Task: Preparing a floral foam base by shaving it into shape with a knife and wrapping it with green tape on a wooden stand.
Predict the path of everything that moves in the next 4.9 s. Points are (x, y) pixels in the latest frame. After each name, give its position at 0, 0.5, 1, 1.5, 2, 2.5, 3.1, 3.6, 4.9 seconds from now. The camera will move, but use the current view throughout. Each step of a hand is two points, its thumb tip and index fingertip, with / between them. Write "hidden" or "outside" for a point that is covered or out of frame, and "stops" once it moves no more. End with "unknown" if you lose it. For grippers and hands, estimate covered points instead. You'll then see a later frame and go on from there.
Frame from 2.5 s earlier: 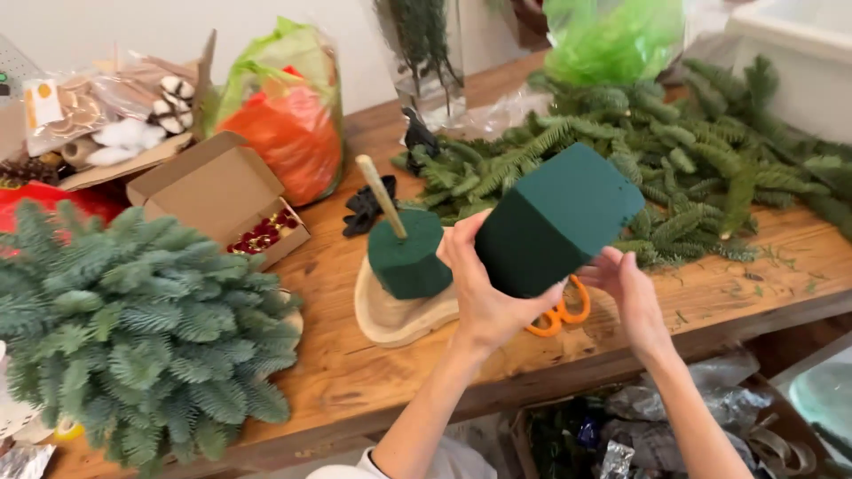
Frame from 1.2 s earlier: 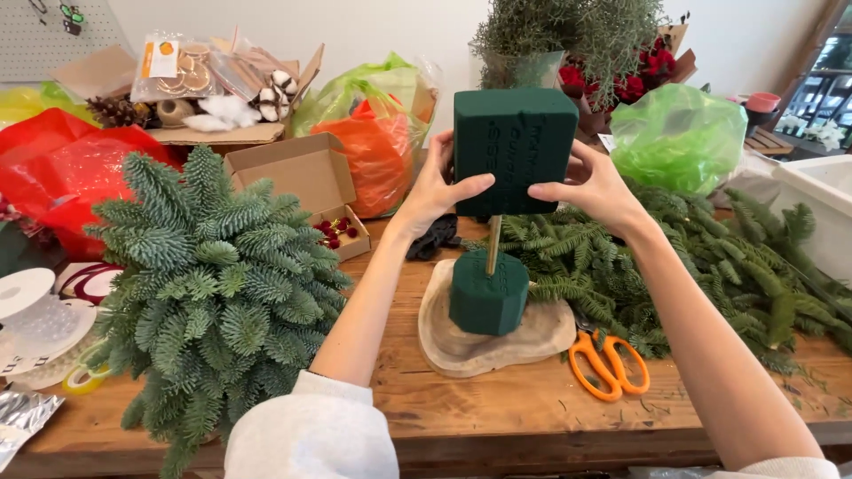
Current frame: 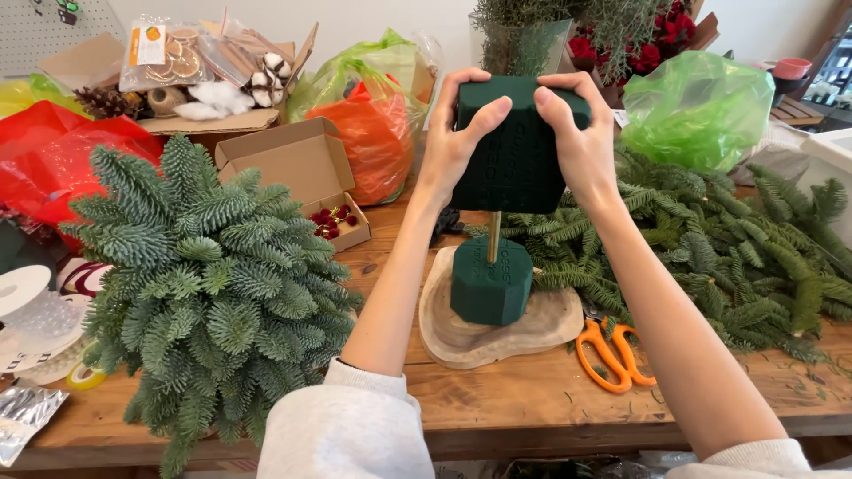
large green floral foam block: (514, 146) (511, 156) (510, 175) (512, 178) (510, 190) (507, 196) (500, 233) (508, 223) (495, 235)
orange-handled scissors: (610, 351) (610, 351) (610, 351) (610, 351) (610, 351) (610, 351) (610, 351) (610, 351) (757, 318)
left hand: (502, 106)/(489, 84) (501, 126)/(486, 99) (502, 140)/(485, 113) (504, 151)/(486, 119) (500, 169)/(483, 136) (499, 176)/(481, 142) (492, 215)/(479, 181) (490, 202)/(473, 163) (605, 370)/(604, 365)
right hand: (539, 95)/(536, 92) (537, 113)/(535, 105) (530, 129)/(532, 113) (530, 136)/(533, 118) (527, 155)/(531, 135) (523, 165)/(529, 145) (515, 207)/(522, 183) (570, 221)/(579, 179) (776, 302)/(722, 286)

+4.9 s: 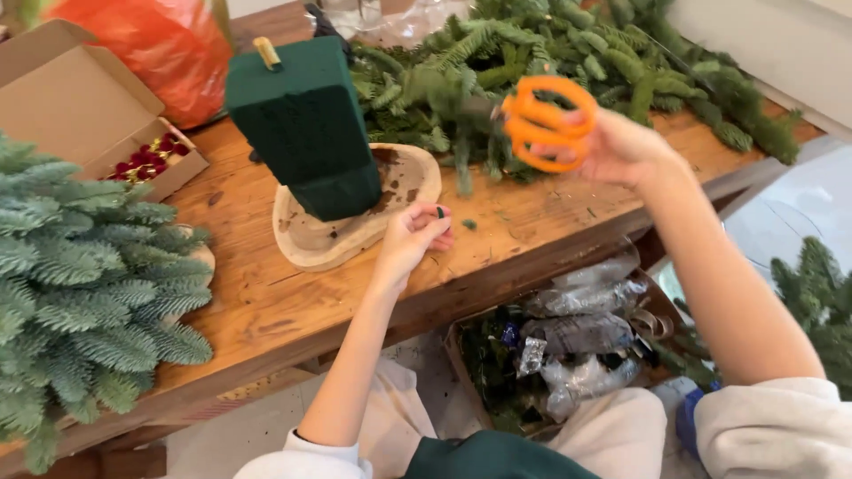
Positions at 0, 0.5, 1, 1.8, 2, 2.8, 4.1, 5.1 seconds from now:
orange-handled scissors: (543, 122) (600, 89) (591, 111) stops
large knife with dark handle: hidden hidden hidden hidden hidden outside outside (366, 62)
left hand: (447, 217)/(449, 213) (544, 314)/(528, 289) (254, 222)/(261, 217) (264, 220)/(276, 224) (260, 216)/(272, 216) (285, 238)/(282, 232) outside (307, 60)/(288, 83)
right hand: (549, 100)/(518, 99) (599, 113)/(621, 71) (511, 44)/(502, 37) (396, 61)/(383, 58) (396, 82)/(395, 73) outside outside/(430, 27) (412, 65)/(434, 101)

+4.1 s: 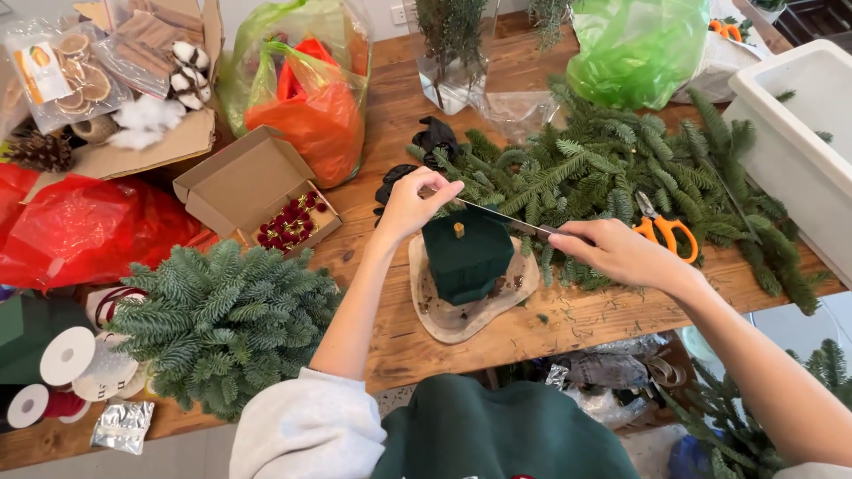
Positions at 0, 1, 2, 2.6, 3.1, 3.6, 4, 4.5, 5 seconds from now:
large knife with dark handle: (516, 221) (510, 230) (510, 243) (534, 229) (569, 239) (523, 238) (523, 233) (526, 242) (513, 278)
green foam slice: hidden hidden (493, 211) (499, 158) (482, 185) hidden hidden hidden hidden
left hand: (463, 187)/(453, 198) (461, 206)/(443, 216) (505, 185)/(501, 197) (482, 129)/(485, 141) (479, 167)/(482, 167) (491, 137)/(504, 141) (507, 162)/(504, 176) (501, 182)/(494, 197) (509, 212)/(500, 228)
right hand: (555, 237)/(575, 265) (545, 245)/(554, 268) (529, 256)/(539, 280) (557, 257)/(554, 283) (589, 305)/(588, 337) (548, 295)/(546, 307) (557, 275)/(555, 302) (552, 271)/(548, 299) (522, 304)/(519, 324)

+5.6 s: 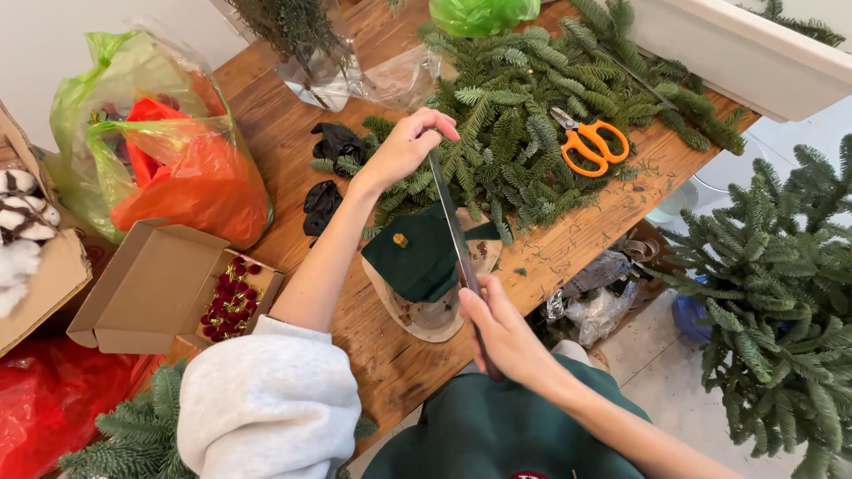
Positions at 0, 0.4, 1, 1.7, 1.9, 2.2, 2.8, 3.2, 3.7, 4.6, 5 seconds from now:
large knife with dark handle: (457, 246) (448, 248) (461, 261) (469, 269) (483, 235) (518, 228) (450, 233) (419, 248) (421, 253) (452, 287) (430, 284)
green foam slice: hidden hidden hidden hidden (472, 161) (463, 146) hidden hidden hidden hidden hidden
left hand: (436, 140)/(457, 140) (428, 144)/(451, 152) (450, 179)/(459, 199) (470, 217)/(478, 215) (465, 162)/(466, 155) (456, 153)/(456, 143) (335, 191)/(365, 188) (356, 247)/(355, 256) (359, 251)/(356, 259) (415, 302)/(378, 286) (372, 309)/(353, 309)
right hand: (469, 297)/(460, 299) (455, 304)/(451, 314) (473, 311)/(465, 323) (483, 300)/(469, 309) (517, 288)/(493, 297) (553, 280)/(542, 281) (533, 231)/(567, 254) (472, 224)/(521, 231) (474, 231)/(519, 236) (482, 279)/(505, 277) (491, 272)/(512, 283)

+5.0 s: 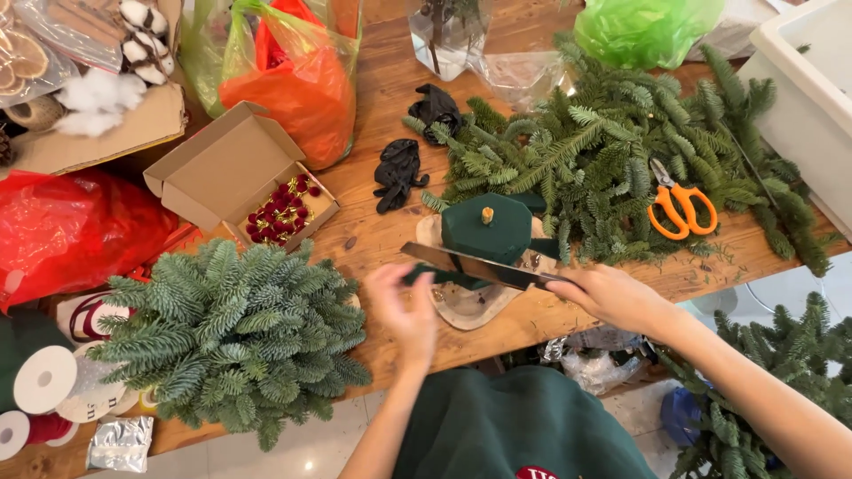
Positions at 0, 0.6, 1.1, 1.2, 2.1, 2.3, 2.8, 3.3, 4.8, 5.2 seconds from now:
large knife with dark handle: (486, 269) (470, 243) (466, 248) (463, 248) (453, 261) (452, 267) (452, 257) (446, 253) (484, 252) (483, 269)
green foam slice: (442, 277) (444, 296) stops
green foam slice: hidden hidden hidden hidden hidden (447, 234) (398, 231) (444, 265) (426, 262) (426, 262)
left hand: (427, 268)/(411, 261) (402, 227)/(400, 215) (475, 150)/(474, 123) (476, 150)/(476, 124) (454, 178)/(460, 167) (445, 181)/(459, 184) (381, 190)/(390, 219) (433, 231)/(439, 228) (442, 173)/(447, 176) (434, 193)/(430, 178)
right hand: (552, 281)/(564, 300) (485, 312)/(486, 341) (448, 310)/(457, 326) (444, 310)/(455, 325) (439, 317)/(446, 333) (440, 315)/(448, 331) (446, 305)/(454, 336) (444, 310)/(455, 336) (520, 291)/(521, 319) (506, 296)/(506, 323)

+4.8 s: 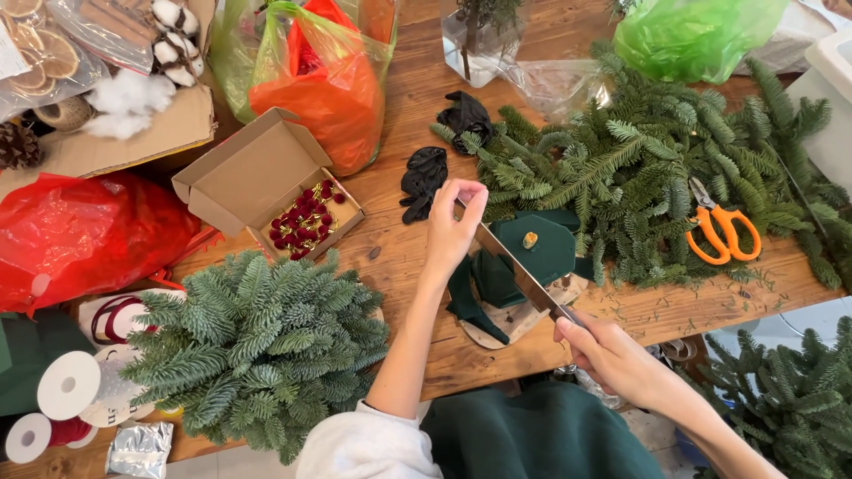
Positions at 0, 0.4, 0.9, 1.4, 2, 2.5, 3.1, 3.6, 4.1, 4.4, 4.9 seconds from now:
large knife with dark handle: (523, 277) (518, 292) (498, 282) (511, 261) (481, 207) (498, 231) (491, 244) (481, 254) (464, 272) (458, 271) (453, 206)
green foam slice: hidden (493, 279) (471, 280) (467, 288) (459, 283) stops
green foam slice: hidden hidden hidden hidden hidden hidden hidden hidden (470, 230) (421, 237) (399, 241)
left hand: (483, 194)/(486, 196) (472, 212)/(466, 195) (492, 276)/(477, 255) (455, 262)/(462, 257) (448, 273)/(434, 282) (467, 290)/(445, 297) (468, 299)/(450, 305) (465, 298)/(450, 302) (455, 299)/(444, 301) (448, 300)/(437, 306) (417, 289)/(425, 299)
right hand: (562, 321)/(562, 349) (544, 323)/(541, 350) (537, 326)/(533, 350) (507, 335)/(491, 336) (515, 314)/(502, 304) (536, 263)/(547, 222) (530, 266)/(542, 226) (538, 266)/(545, 224) (491, 228)/(486, 215) (457, 240)/(454, 237) (578, 140)/(553, 147)

